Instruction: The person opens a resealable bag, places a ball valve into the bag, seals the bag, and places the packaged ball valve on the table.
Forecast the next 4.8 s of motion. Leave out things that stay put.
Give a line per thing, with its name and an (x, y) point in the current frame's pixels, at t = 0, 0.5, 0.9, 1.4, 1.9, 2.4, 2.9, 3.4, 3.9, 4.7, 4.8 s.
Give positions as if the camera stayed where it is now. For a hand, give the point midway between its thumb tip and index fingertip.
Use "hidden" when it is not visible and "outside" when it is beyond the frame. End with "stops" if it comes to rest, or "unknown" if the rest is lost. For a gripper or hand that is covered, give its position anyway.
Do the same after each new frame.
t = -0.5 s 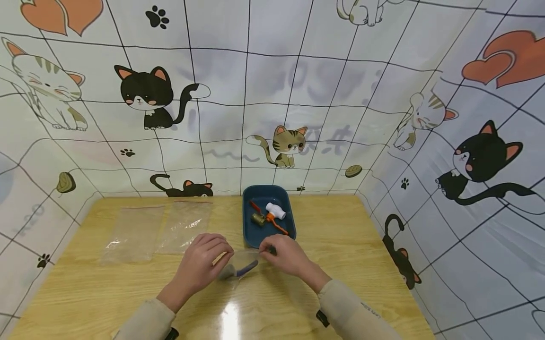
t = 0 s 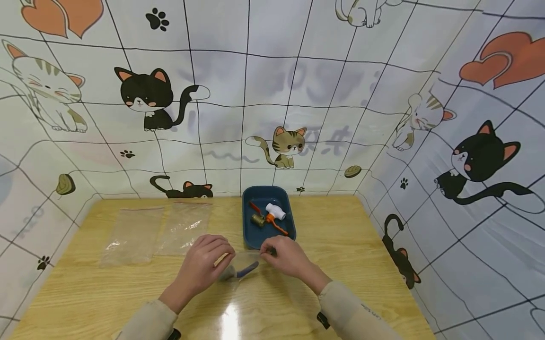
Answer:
clear resealable bag containing a blue-handled metal ball valve: (238, 268) (236, 269) (236, 269) (237, 267) (235, 267) (232, 268) (232, 268) (233, 265) (237, 264) (237, 258) (236, 257)
right hand: (265, 255) (263, 255) (264, 255) (266, 253) (259, 251) (232, 252) (233, 252) (250, 248) (265, 249) stops

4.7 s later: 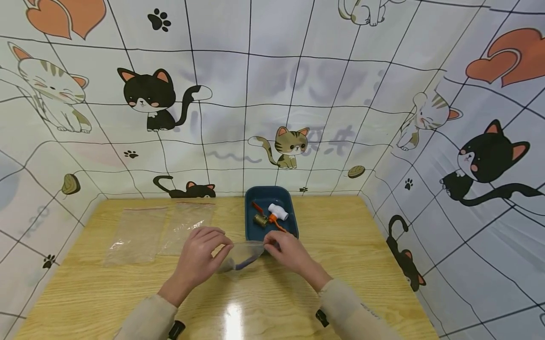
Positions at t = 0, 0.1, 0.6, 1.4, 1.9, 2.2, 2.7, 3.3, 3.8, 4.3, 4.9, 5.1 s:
clear resealable bag containing a blue-handled metal ball valve: (238, 259) (238, 258) (239, 253) (242, 259) (253, 262) (265, 260) (292, 256) (319, 243) (324, 240) stops
left hand: (235, 246) (235, 245) (232, 242) (228, 245) (230, 252) (229, 253) (219, 252) (211, 254) (207, 256) (206, 256) (195, 242) (192, 236)
right hand: (266, 247) (264, 247) (259, 249) (260, 244) (267, 245) (280, 244) (307, 241) (334, 230) (341, 232) (348, 226) (309, 210) (286, 212)

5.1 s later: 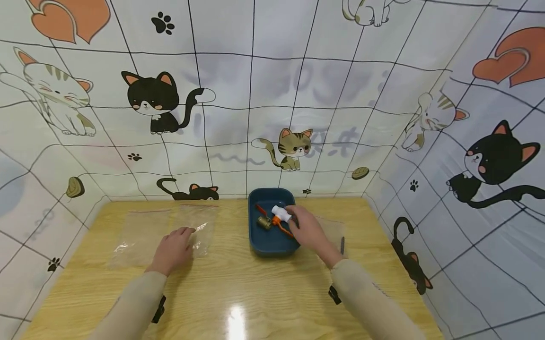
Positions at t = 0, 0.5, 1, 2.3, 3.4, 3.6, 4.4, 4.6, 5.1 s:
empty clear resealable bag with red zip line: (191, 230) (194, 231) (203, 248) (208, 273) (223, 279) (228, 281) (230, 282) (230, 283) (226, 280)
left hand: (196, 238) (204, 238) (211, 257) (203, 243) (227, 239) (232, 238) (238, 235) (240, 235) (244, 235)
right hand: (289, 215) (254, 229) (246, 234) (239, 245) (240, 232) (239, 238) (242, 243) stops

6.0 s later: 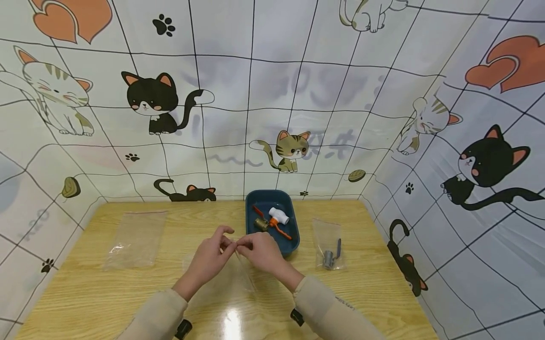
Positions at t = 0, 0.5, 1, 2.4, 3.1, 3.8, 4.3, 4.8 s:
left hand: (239, 239) (238, 249) (234, 257) (239, 247) (234, 245) (232, 243) (230, 242) (235, 244)
right hand: (238, 248) (238, 247) (241, 251) (242, 250) (248, 254) (254, 256) stops

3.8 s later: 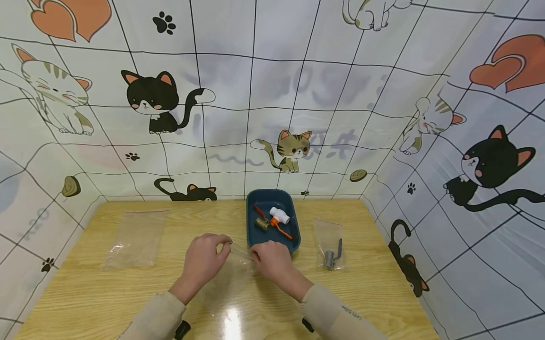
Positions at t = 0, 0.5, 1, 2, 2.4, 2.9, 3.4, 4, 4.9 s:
empty clear resealable bag with red zip line: (227, 278) (227, 277) (226, 275) (225, 275) (225, 272) (229, 270) (229, 271) (227, 276) (213, 277)
left hand: (233, 243) (231, 242) (236, 244) (240, 243) (242, 244) (231, 252) (236, 249) (237, 256) (234, 253)
right hand: (255, 256) (261, 258) (258, 257) (247, 247) (245, 247) (253, 249) (253, 251) (249, 260) (275, 228)

